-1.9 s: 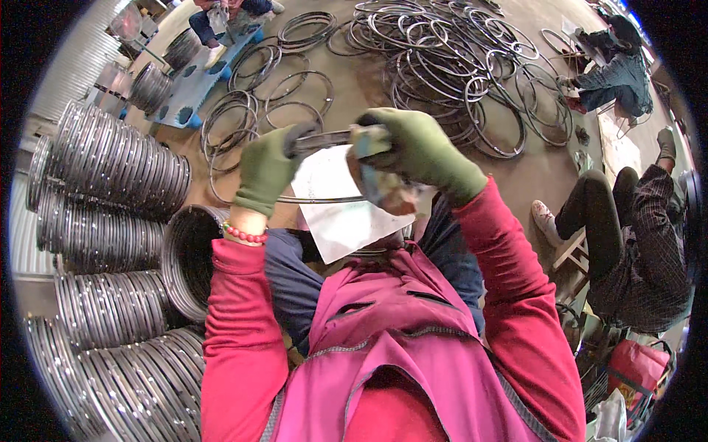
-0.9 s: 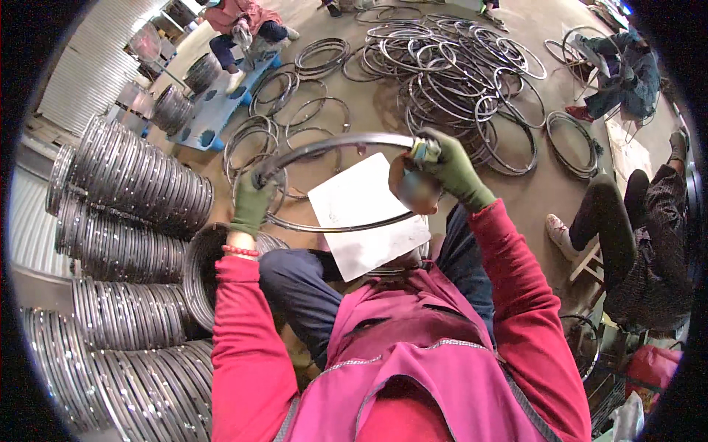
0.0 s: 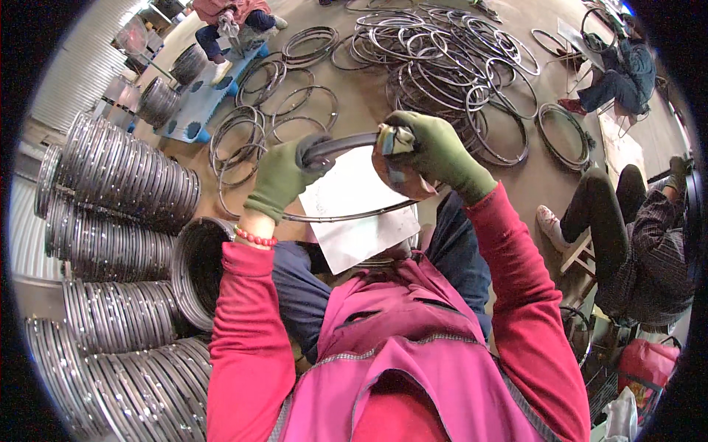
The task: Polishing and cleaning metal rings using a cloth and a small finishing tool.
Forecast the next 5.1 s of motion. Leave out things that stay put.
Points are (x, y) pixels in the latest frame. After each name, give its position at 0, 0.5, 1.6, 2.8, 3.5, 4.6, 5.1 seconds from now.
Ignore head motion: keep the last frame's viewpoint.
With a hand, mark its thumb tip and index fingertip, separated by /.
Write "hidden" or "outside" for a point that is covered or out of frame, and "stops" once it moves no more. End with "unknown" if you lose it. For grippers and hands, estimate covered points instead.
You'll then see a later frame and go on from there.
metal ring: (343, 177) (335, 184) (376, 169) (349, 173) (337, 174) (343, 172) (334, 167)
multicolored cloth rag: (399, 161) (438, 144) (376, 169) (388, 175) (389, 176) (393, 168) (398, 169)
left hand: (334, 168)/(325, 134) (336, 162)/(329, 137) (337, 147)/(336, 135) (331, 160)/(330, 114) (333, 148)/(327, 129) (282, 148)/(288, 132) (280, 151)/(286, 131)
right hand: (396, 153)/(391, 124) (447, 105)/(439, 86) (369, 151)/(361, 130) (382, 165)/(383, 135) (382, 163)/(386, 141) (379, 163)/(384, 141) (394, 157)/(398, 137)

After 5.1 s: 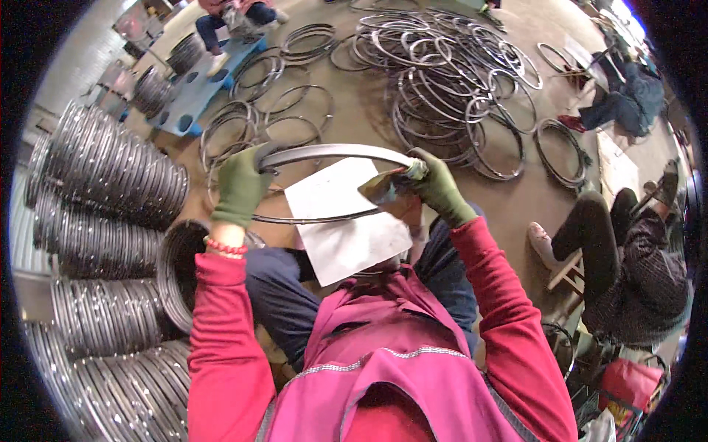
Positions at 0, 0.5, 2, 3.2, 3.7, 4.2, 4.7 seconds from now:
metal ring: (330, 185) (322, 183) (328, 189) (316, 195) (301, 193) (322, 185) (319, 201)
multicolored cloth rag: (396, 190) (390, 189) (371, 190) (384, 189) (375, 203) (399, 187) (367, 193)
left hand: (272, 165)/(280, 142) (264, 166)/(272, 144) (333, 176)/(326, 122) (253, 184)/(257, 161) (238, 188)/(239, 162) (252, 173)/(249, 152) (338, 177)/(337, 119)
right hand: (393, 177)/(399, 156) (388, 179)/(395, 157) (362, 175)/(346, 142) (376, 179)/(381, 157) (365, 181)/(371, 158) (404, 162)/(409, 143) (354, 166)/(349, 130)

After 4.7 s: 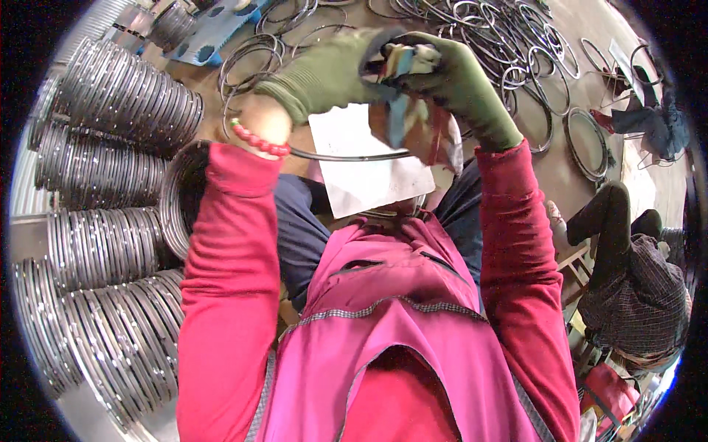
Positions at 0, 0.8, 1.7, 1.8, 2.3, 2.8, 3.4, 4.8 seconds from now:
metal ring: (360, 110) (371, 113) (344, 107) (354, 109) (321, 102) (341, 98) (384, 111) (332, 94)
multicolored cloth rag: (413, 110) (376, 101) (425, 119) (401, 102) (396, 124) (428, 116) (456, 141) (399, 210)
left hand: (385, 88)/(392, 32) (302, 84)/(312, 63) (280, 82)/(285, 63) (292, 79)/(299, 63) (245, 87)/(247, 71) (252, 61)/(257, 55) (247, 108)/(286, 104) (256, 136)/(271, 149)
right hand: (404, 80)/(403, 45) (381, 98)/(380, 76) (413, 111)/(421, 88) (395, 107)/(400, 76) (404, 118)/(412, 100) (438, 106)/(439, 99) (480, 140)/(472, 135) (414, 201)/(407, 191)

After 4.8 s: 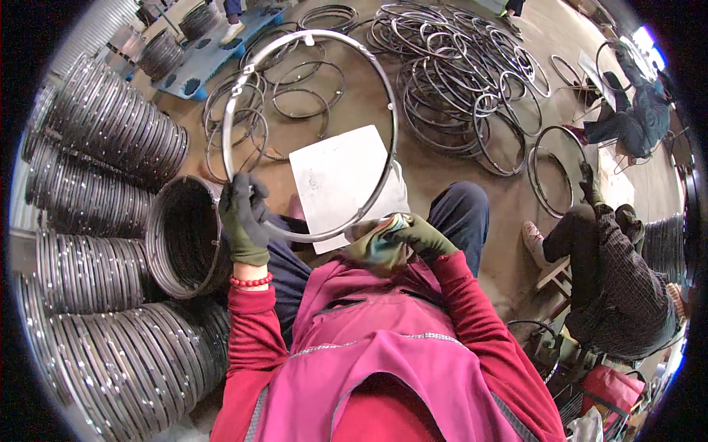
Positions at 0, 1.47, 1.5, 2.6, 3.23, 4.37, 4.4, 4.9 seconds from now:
metal ring: (311, 135) (418, 121) (416, 121) (177, 240) (188, 236) stops
multicolored cloth rag: (378, 243) (415, 209) (414, 209) (406, 210) (416, 205) (408, 212) stops
left hand: (241, 174)/(255, 187) (372, 149)/(370, 130) (366, 146)/(367, 133) (159, 302)/(163, 297) (175, 292)/(180, 289) (225, 255)/(221, 252) stops
right hand: (392, 234)/(385, 224) (434, 188)/(426, 185) (433, 188)/(425, 185) (413, 188)/(405, 184) (430, 191)/(418, 189) (419, 201)/(413, 193) (417, 202)/(411, 192) (410, 198)/(406, 194)

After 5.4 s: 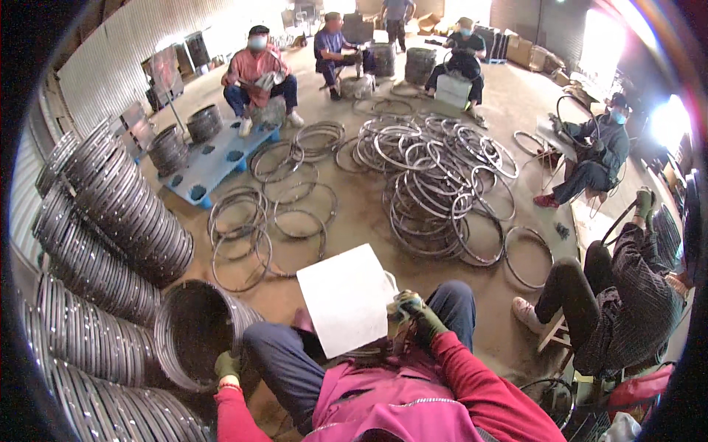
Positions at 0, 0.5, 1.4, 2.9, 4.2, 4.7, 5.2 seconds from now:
multicolored cloth rag: (402, 317) (400, 319) (429, 261) (414, 246) (416, 251) (427, 234) (442, 174)
metal ring: hidden hidden hidden (422, 207) (422, 212) (430, 203) (412, 167)
left hand: (241, 355)/(233, 354) (237, 357)/(225, 344) (310, 290)/(301, 277) (368, 292)/(359, 276) unknown
right hand: (401, 305)/(398, 298) (401, 310)/(396, 301) (447, 246)/(436, 243) (413, 248)/(417, 242) (410, 247)/(413, 244) (423, 225)/(426, 225) (445, 163)/(441, 156)

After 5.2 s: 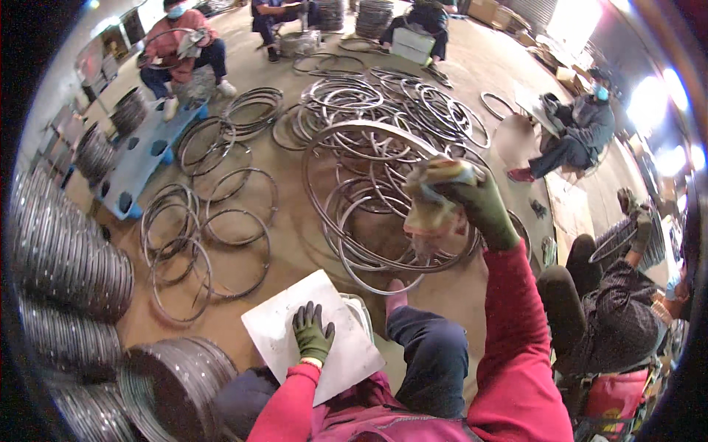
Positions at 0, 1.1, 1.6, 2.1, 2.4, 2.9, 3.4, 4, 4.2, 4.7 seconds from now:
multicolored cloth rag: (438, 204) (414, 314) (407, 316) (394, 326) (390, 327) (399, 328) (426, 339) (349, 368) (318, 382) (474, 314)
metal ring: (389, 196) (312, 346) (315, 359) (311, 363) (311, 363) (304, 355) (326, 367) (288, 440) (310, 437) (324, 393)
left hand: (331, 326)/(318, 307) (187, 363)/(211, 345) (203, 364)/(214, 356) (202, 367)/(203, 361) (201, 369)/(203, 366) (188, 375)/(182, 366) (207, 362)/(209, 361) (221, 358)/(223, 343) (263, 384)/(250, 363) (244, 369)/(239, 356)
right hand: (445, 187)/(436, 169) (442, 290)/(420, 283) (440, 296)/(419, 292) (433, 299)/(411, 294) (428, 304)/(406, 299) (432, 308)/(412, 299) (458, 309)/(436, 304) (431, 334)/(388, 328) (376, 362)/(343, 350) (495, 304)/(493, 272)

